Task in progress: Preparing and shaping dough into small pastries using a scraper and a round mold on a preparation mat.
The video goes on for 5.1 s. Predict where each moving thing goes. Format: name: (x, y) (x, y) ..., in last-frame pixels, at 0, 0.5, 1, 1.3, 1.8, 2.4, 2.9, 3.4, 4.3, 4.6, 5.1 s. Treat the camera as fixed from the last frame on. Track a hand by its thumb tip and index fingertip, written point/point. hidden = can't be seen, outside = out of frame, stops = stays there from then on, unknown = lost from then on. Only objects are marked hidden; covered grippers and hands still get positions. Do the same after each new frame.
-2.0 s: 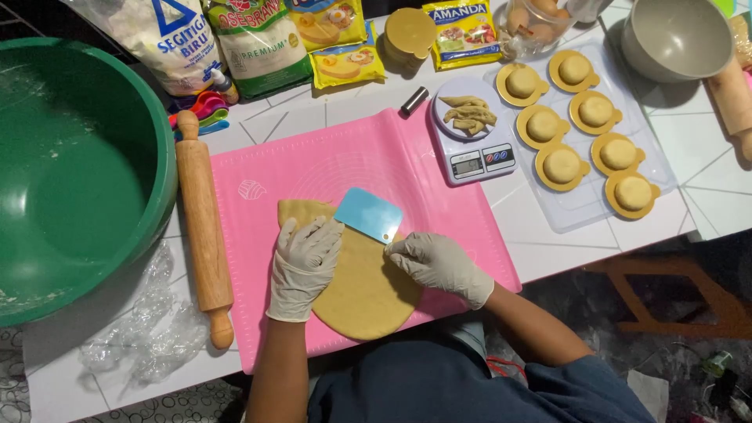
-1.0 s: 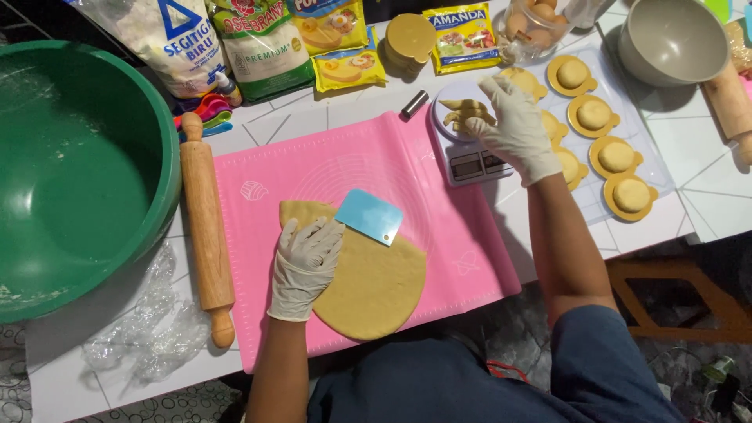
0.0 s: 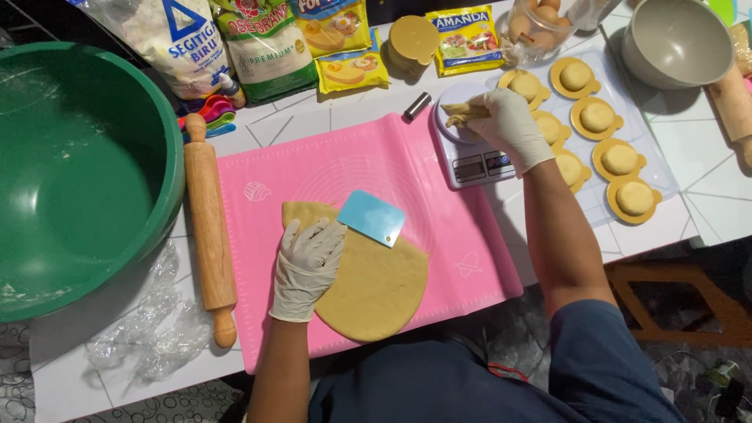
small portion of yellow dough: (465, 113) (412, 188) (393, 213) (408, 195) (423, 219) (479, 216) (474, 171) (448, 165) (437, 189) stops
left hand: (339, 251)/(344, 233) (337, 251)/(343, 232) (347, 245)/(351, 226) (350, 223)/(343, 195) (404, 229)/(406, 203) (396, 228)/(402, 204) (330, 214)/(330, 194) (325, 213)/(323, 192) (326, 215)/(328, 196) stops
right hand: (467, 126)/(465, 105) (417, 199)/(403, 170) (403, 223)/(378, 204) (411, 206)/(398, 177) (425, 194)/(413, 192) (458, 223)/(460, 215) (442, 177)/(458, 182) (450, 160)/(425, 141) (429, 179)/(417, 170) (425, 181)/(439, 195) (437, 180)/(418, 164)

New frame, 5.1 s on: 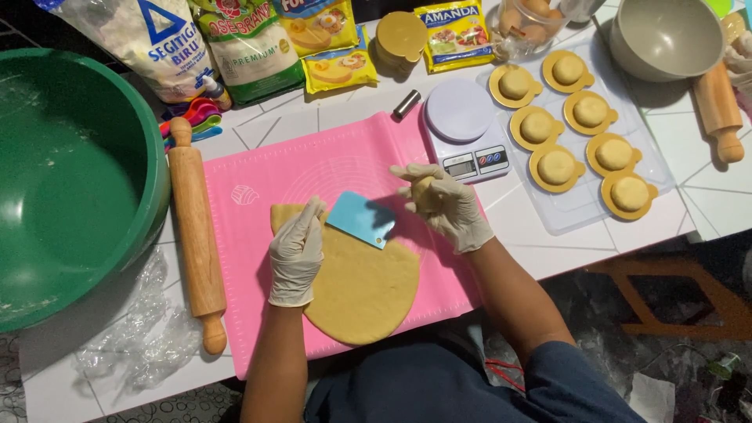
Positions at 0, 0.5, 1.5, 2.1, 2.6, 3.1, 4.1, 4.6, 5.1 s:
small portion of yellow dough: (425, 194) (416, 182) (443, 194) (424, 191) (432, 188) (441, 185) (439, 193) (433, 180) (441, 185)
right hand: (429, 183)/(409, 166) (418, 184)/(405, 156) (437, 178)/(424, 162) (423, 188)/(408, 163) (436, 184)/(429, 201) (438, 168)/(422, 156) (434, 179)/(424, 167) (424, 191)/(414, 161) (439, 179)/(433, 195)

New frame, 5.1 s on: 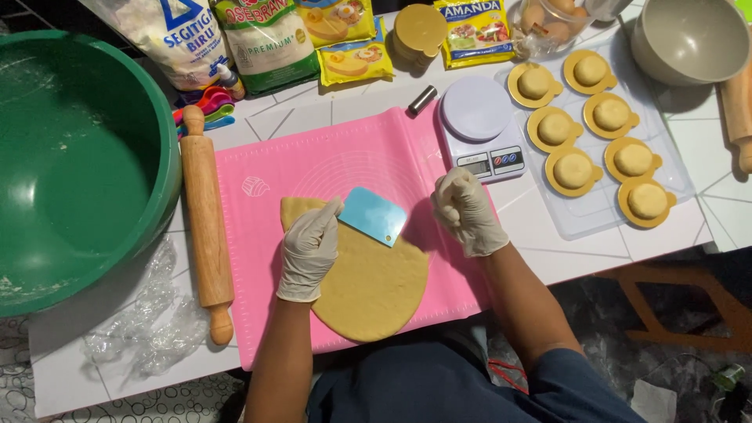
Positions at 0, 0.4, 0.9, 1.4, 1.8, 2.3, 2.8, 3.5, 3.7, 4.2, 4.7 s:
right hand: (452, 179)/(445, 195) (458, 167)/(433, 159) (457, 179)/(434, 152) (463, 171)/(455, 185) (457, 167)/(436, 152) (461, 166)/(458, 194) (456, 179)/(449, 167) (455, 180)/(445, 165) (475, 162)/(455, 193) (458, 175)/(437, 151) (440, 185)/(435, 155)

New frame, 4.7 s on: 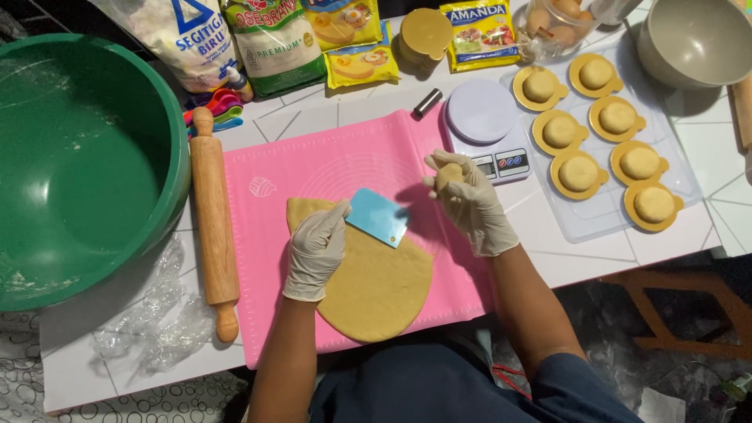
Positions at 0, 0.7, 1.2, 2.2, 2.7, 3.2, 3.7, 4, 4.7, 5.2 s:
small portion of yellow dough: (449, 180) (445, 179) (447, 180) (451, 181) (464, 179) (464, 183) (459, 183) (467, 182) stops
right hand: (444, 186)/(439, 156) (444, 187)/(443, 150) (477, 160)/(457, 187) (452, 190)/(442, 157) (448, 181)/(447, 163) (469, 170)/(442, 158) (467, 174)/(444, 161) (482, 161)/(454, 153) (470, 172)/(451, 159) (459, 182)/(447, 163)

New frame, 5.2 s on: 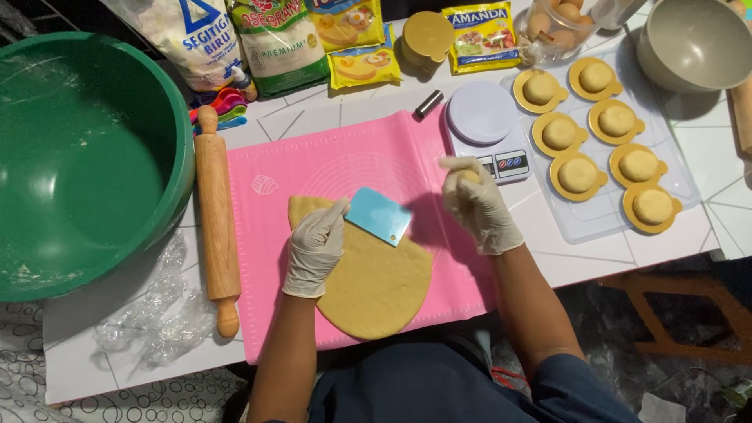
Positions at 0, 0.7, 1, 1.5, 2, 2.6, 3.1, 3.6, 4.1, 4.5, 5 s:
small portion of yellow dough: (468, 181) (475, 198) (457, 183) (459, 188) (462, 193) (477, 184) (444, 189) (461, 216) (462, 204) (452, 191) (399, 222)
left hand: (339, 219)/(345, 203) (340, 219)/(346, 203) (341, 218)/(346, 202) (340, 216)/(348, 201) (343, 217)/(350, 202) (344, 217)/(350, 202) (341, 217)/(347, 201) (339, 214)/(347, 199) (339, 215)/(345, 199) (352, 209)/(351, 183) (365, 185)/(404, 171)
right hand: (460, 181)/(448, 163) (482, 161)/(479, 202) (463, 176)/(444, 154) (468, 167)/(467, 190) (454, 182)/(445, 162) (477, 170)/(455, 159) (439, 202)/(434, 169) (469, 179)/(461, 206) (453, 193)/(439, 180) (440, 184)/(430, 155) (394, 205)/(392, 156)

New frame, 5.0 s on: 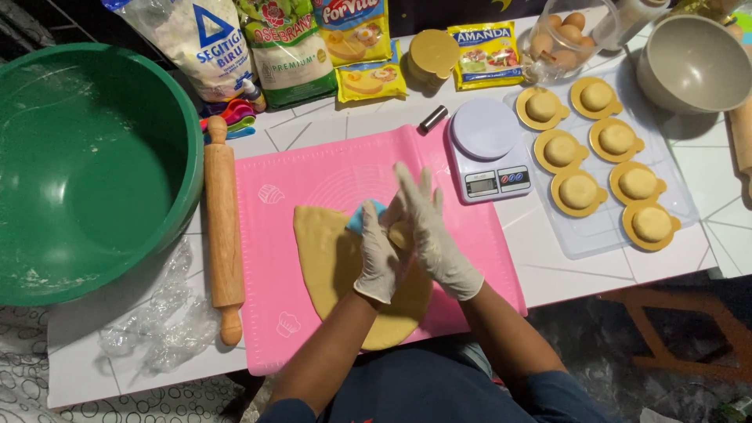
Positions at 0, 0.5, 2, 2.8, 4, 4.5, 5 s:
small portion of yellow dough: (401, 234) (415, 236) (458, 209) (408, 234) (403, 237) (414, 242) (403, 243)
left hand: (368, 197)/(406, 183) (372, 215)/(369, 184) (340, 231)/(350, 201) (403, 190)/(408, 178) (361, 212)/(384, 194) (376, 202)/(398, 183) (370, 225)/(398, 195)
right hand: (396, 217)/(395, 169) (429, 215)/(424, 164) (443, 209)/(440, 192) (404, 224)/(407, 168) (397, 230)/(407, 162) (421, 213)/(411, 165) (402, 231)/(401, 173)

